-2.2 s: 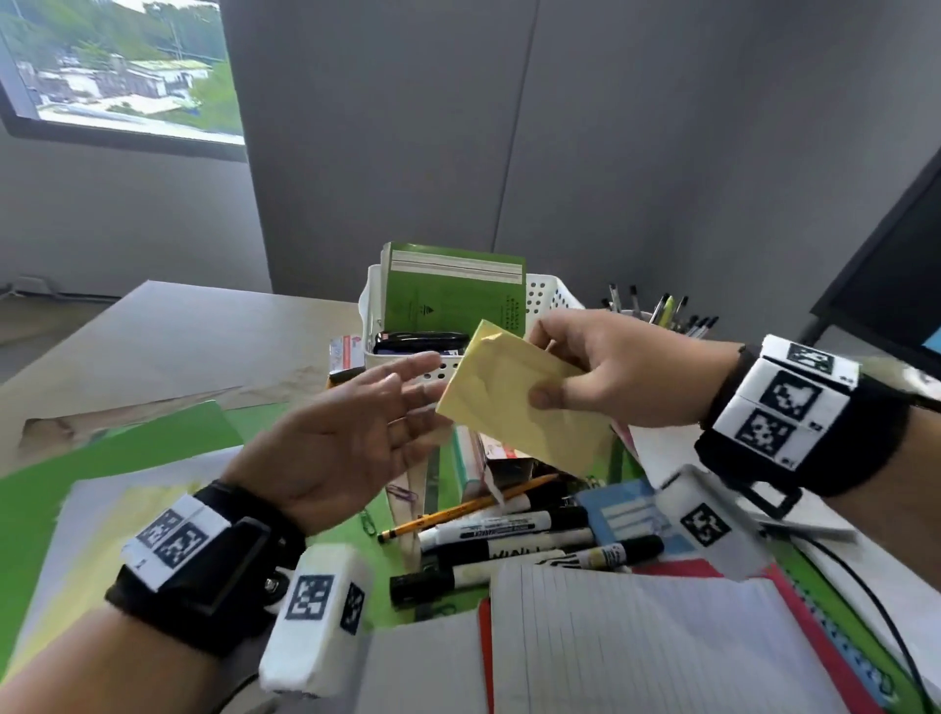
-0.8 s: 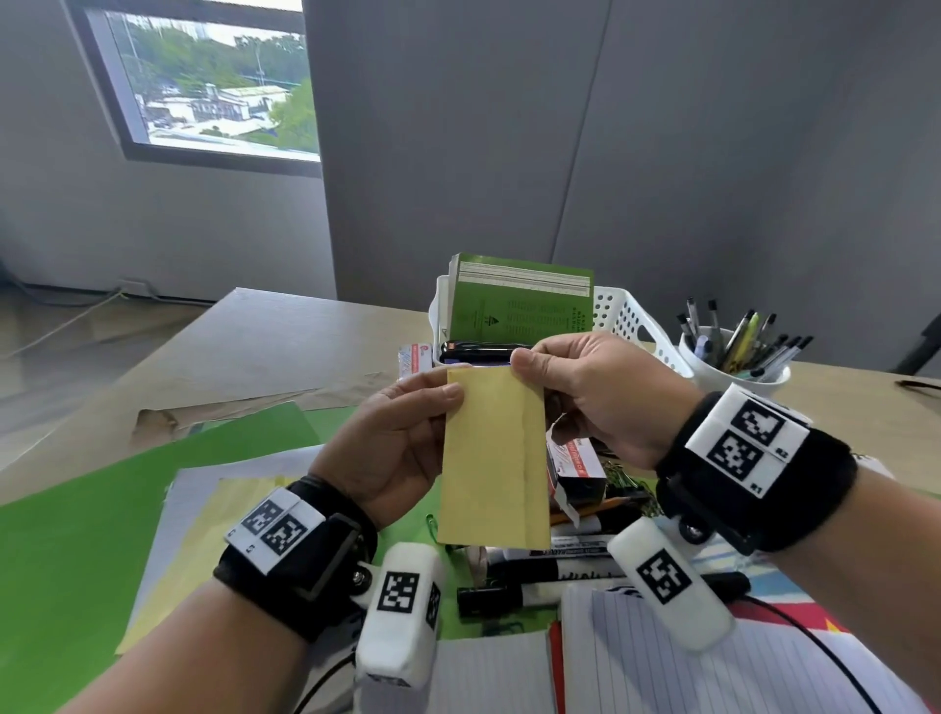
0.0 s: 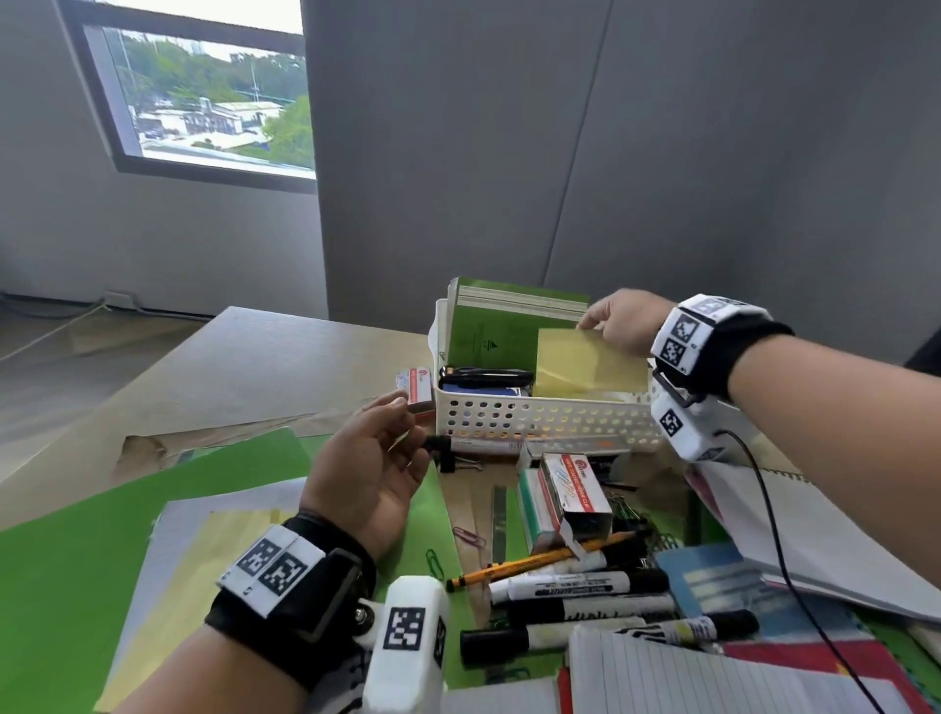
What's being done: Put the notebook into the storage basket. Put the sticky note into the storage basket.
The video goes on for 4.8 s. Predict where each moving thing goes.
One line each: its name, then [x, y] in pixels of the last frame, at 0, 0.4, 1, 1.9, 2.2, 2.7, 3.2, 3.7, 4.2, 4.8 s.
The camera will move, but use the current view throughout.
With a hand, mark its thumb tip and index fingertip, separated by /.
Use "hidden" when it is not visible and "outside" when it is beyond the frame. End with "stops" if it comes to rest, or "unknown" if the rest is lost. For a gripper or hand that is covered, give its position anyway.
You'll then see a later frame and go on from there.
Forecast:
yellow sticky note pad: [588, 365] [583, 388] stops
small red paper clip box: [576, 493] [576, 493] [502, 441] [479, 454] [471, 446] [436, 419] [444, 428] [460, 438] [438, 420] [425, 418]
pair of white markers: [566, 579] [566, 579] [566, 579] [566, 579] [566, 579] [566, 579] [566, 579] [566, 579] [554, 575] [531, 361]
black binder clip: hidden hidden hidden [617, 499] [648, 437] [527, 384] hidden hidden hidden hidden
left hand: [404, 405]/[409, 395] [445, 422]/[459, 408] [502, 445]/[512, 400] [459, 423]/[495, 410] [457, 412]/[480, 407] [414, 394]/[443, 392] [426, 398]/[450, 391] [438, 407]/[468, 401] [414, 394]/[445, 390] [396, 388]/[433, 387]
right hand: [612, 335]/[577, 330] [604, 439]/[523, 449] [495, 462]/[487, 421] [631, 531]/[601, 497] [655, 464]/[623, 433] [525, 385]/[516, 374] [621, 546]/[620, 509] [612, 537]/[614, 518] [610, 612]/[616, 571] [578, 373]/[560, 375]

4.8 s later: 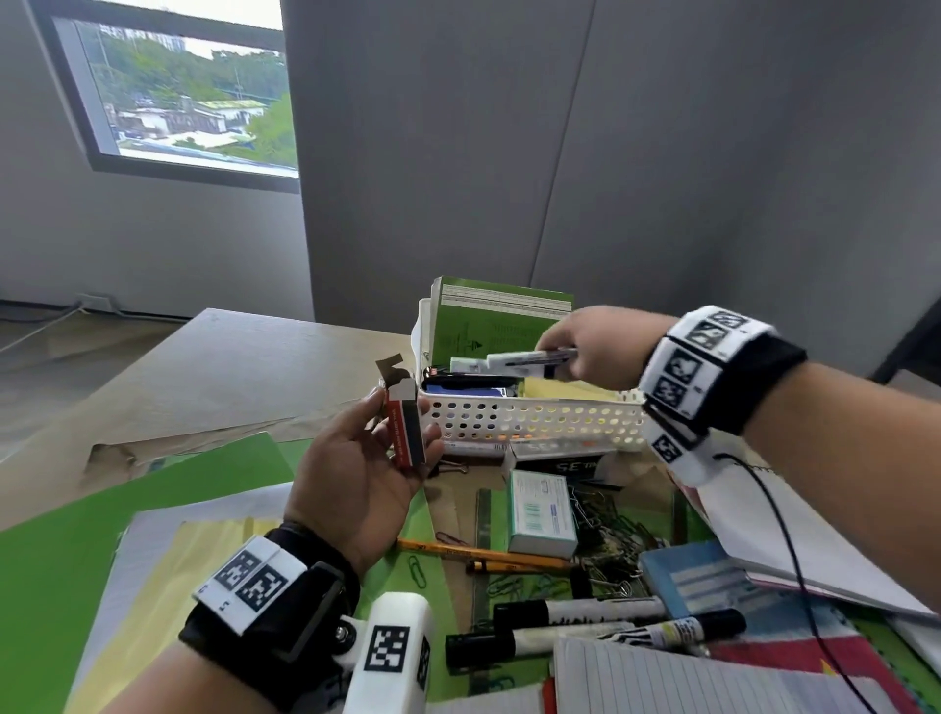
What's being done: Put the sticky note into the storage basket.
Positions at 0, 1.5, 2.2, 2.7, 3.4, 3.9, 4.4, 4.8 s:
small red paper clip box: [406, 421] [409, 422] [409, 424] [449, 445] [439, 439] [440, 437] [440, 437] [446, 446]
white and green staple box: [541, 512] [559, 381] [449, 378] stops
black binder clip: hidden [585, 516] [584, 522] [583, 525] [526, 357] [513, 359] hidden hidden
left hand: [376, 391]/[415, 389] [387, 390]/[419, 392] [388, 388]/[422, 388] [433, 411]/[468, 412] [424, 406]/[451, 405] [422, 406]/[450, 401] [423, 406]/[454, 403] [434, 411]/[459, 409]
right hand: [563, 372]/[545, 374] [550, 394]/[535, 337] [441, 348]/[459, 366] [590, 547]/[559, 514] [525, 379]/[519, 355] [538, 362]/[521, 351] [548, 379]/[556, 377] [596, 557]/[576, 496]

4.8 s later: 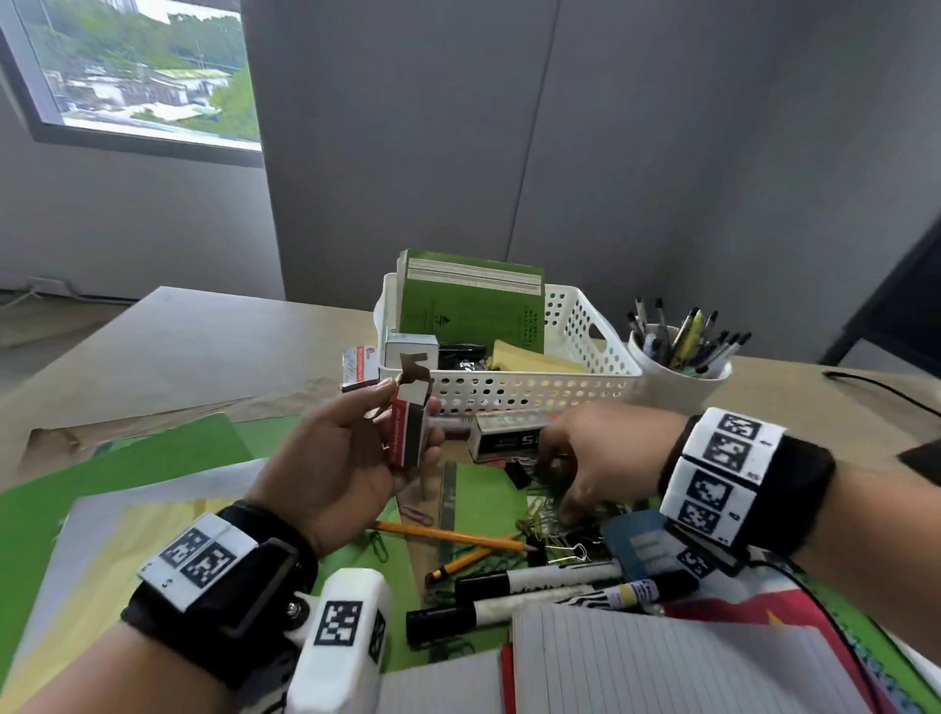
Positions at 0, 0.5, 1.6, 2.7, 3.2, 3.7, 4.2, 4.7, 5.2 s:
small red paper clip box: [409, 421] [430, 439] [448, 452] [441, 441] [443, 455] [429, 438] [436, 442] [449, 450] [436, 456]
pinch of paper clips: [553, 493] [534, 409] [471, 385] [471, 398] hidden hidden hidden hidden hidden
pinch of paper clips: hidden hidden hidden hidden hidden [535, 500] [532, 494] [497, 413] [460, 444]
left hand: [393, 384]/[423, 384] [423, 416]/[446, 386] [444, 426]/[452, 422] [430, 415]/[441, 406] [440, 416]/[465, 381] [445, 422]/[445, 398] [458, 433]/[455, 413] [468, 475]/[472, 432] [472, 478]/[474, 432]
right hand: [560, 525]/[542, 467] [541, 424]/[534, 412] [465, 400]/[481, 389] [483, 400]/[479, 395] [455, 431]/[454, 406] [538, 480]/[521, 456] [534, 513]/[525, 489] [507, 429]/[517, 418] [471, 436]/[445, 435]

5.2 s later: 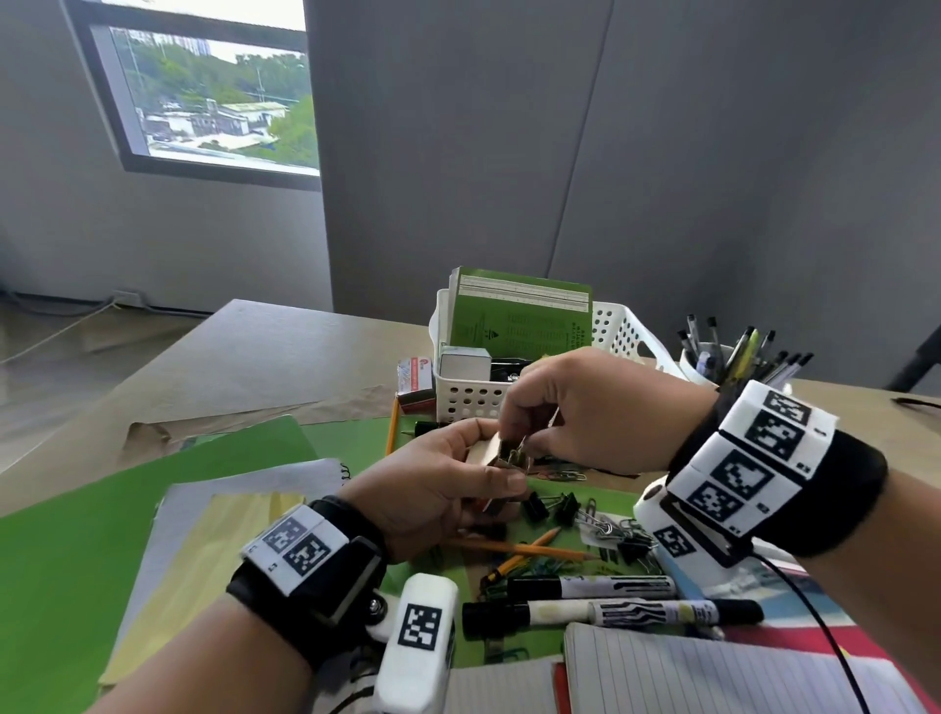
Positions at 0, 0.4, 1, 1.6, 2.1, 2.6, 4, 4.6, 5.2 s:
small red paper clip box: [490, 464] [492, 440] [500, 449] [499, 450] [501, 454] [491, 447] [482, 437] [451, 408] [442, 391]
bunch of black binder clips: [548, 508] [548, 508] [548, 508] [548, 508] [548, 508] [547, 512] [512, 371] hidden hidden
pair of orange pencils: [518, 552] [518, 552] [518, 552] [518, 552] [518, 552] [518, 552] [518, 552] [498, 554] [554, 360]
pinch of paper clips: [516, 452] [497, 432] hidden hidden hidden hidden hidden hidden hidden
pinch of paper clips: hidden hidden [566, 471] [571, 476] [519, 437] hidden hidden hidden hidden
left hand: [526, 486]/[525, 443] [511, 465]/[510, 418] [516, 478]/[517, 431] [517, 478]/[519, 433] [521, 485]/[519, 439] [512, 469]/[510, 427] [500, 446]/[495, 416] [468, 405]/[465, 377] [456, 397]/[460, 367]
right hand: [525, 445]/[501, 442] [586, 451]/[567, 453] [572, 463]/[563, 460] [573, 472]/[573, 471] [520, 436]/[497, 429] [565, 523]/[545, 497] [546, 354]/[494, 332] [549, 533]/[545, 536] [618, 366]/[612, 365]

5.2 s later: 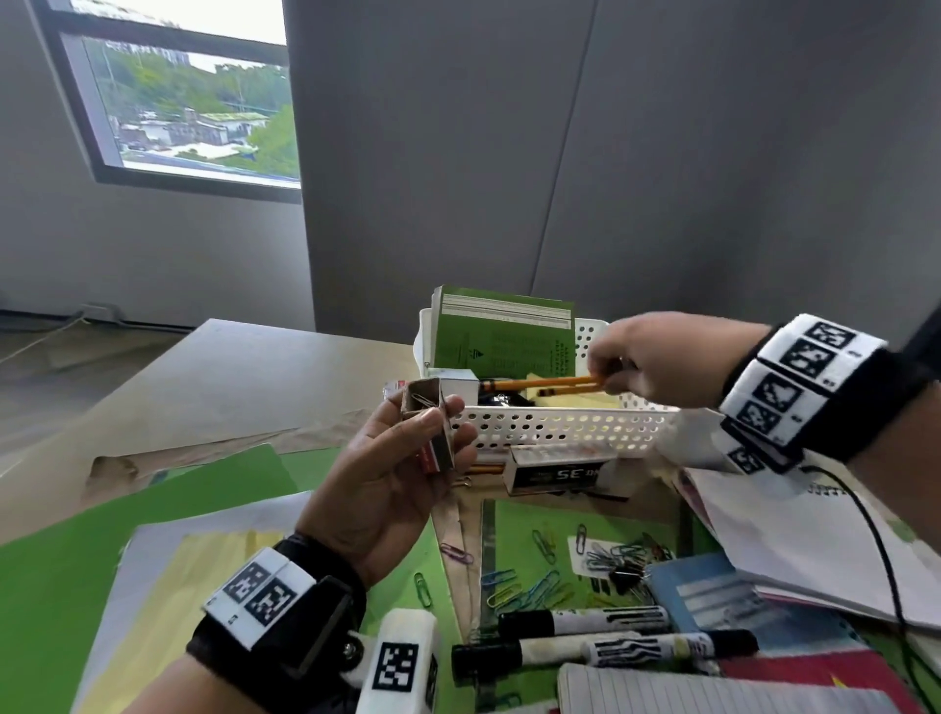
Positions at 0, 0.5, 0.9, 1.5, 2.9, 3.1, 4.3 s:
small red paper clip box: [428, 423] [425, 422] [429, 424] [446, 439] [448, 440] [448, 440] [484, 487]
pair of orange pencils: [541, 384] [494, 395] hidden hidden hidden hidden hidden
pinch of paper clips: hidden hidden hidden hidden [613, 553] [616, 536] [517, 423]
left hand: [443, 433]/[446, 395] [438, 424]/[442, 391] [443, 432]/[446, 398] [461, 443]/[461, 403] [464, 445]/[468, 407] [464, 446]/[467, 405] [505, 517]/[511, 478]
right hand: [605, 389]/[600, 389] [548, 396]/[542, 401] [559, 389]/[543, 385] [620, 584]/[615, 556] [611, 548]/[605, 519] [625, 557]/[610, 519] [512, 441]/[516, 417]

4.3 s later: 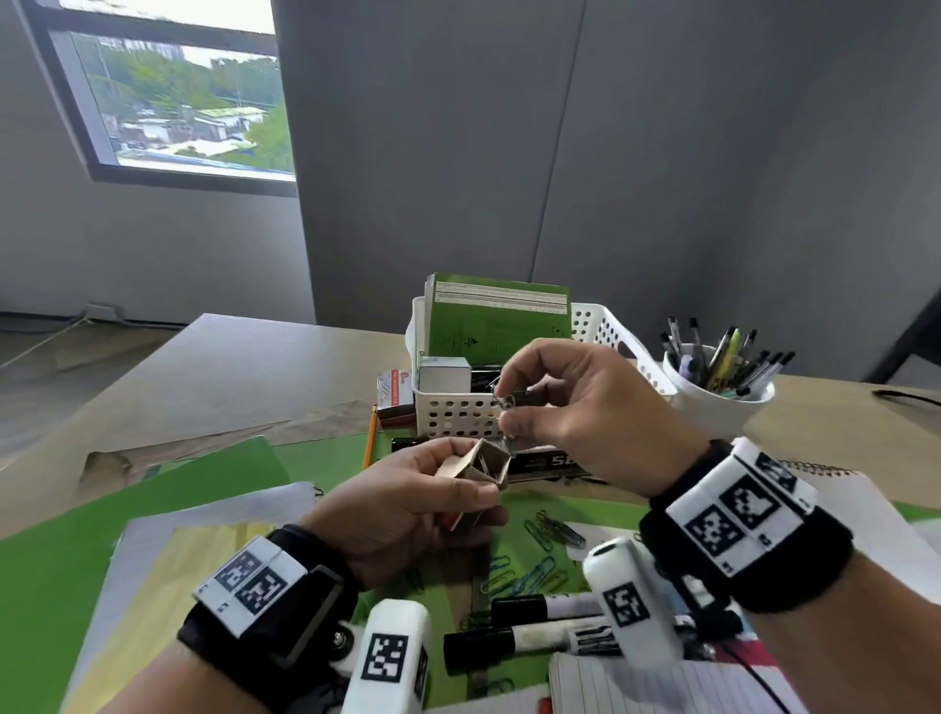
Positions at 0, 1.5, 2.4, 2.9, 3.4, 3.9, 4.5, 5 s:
small red paper clip box: [475, 474] [450, 447] [436, 436] [439, 439] [447, 448] [472, 472] [461, 463] [462, 463]
pair of black-capped markers: [529, 627] [517, 635] [541, 362] hidden hidden hidden hidden hidden
pinch of paper clips: hidden hidden [551, 530] [551, 530] [530, 534] [488, 447] [464, 446] hidden
left hand: [496, 503]/[503, 465] [469, 452]/[470, 416] [452, 432]/[450, 401] [458, 435]/[453, 403] [465, 450]/[466, 416] [494, 505]/[500, 450] [486, 478]/[487, 430] [474, 487]/[492, 428]
right hand: [501, 426]/[504, 403] [580, 627]/[560, 599] [575, 367]/[572, 366] [536, 443]/[539, 428] [556, 528]/[533, 533] [480, 435]/[493, 425] [477, 439]/[463, 437] [486, 447]/[458, 445]

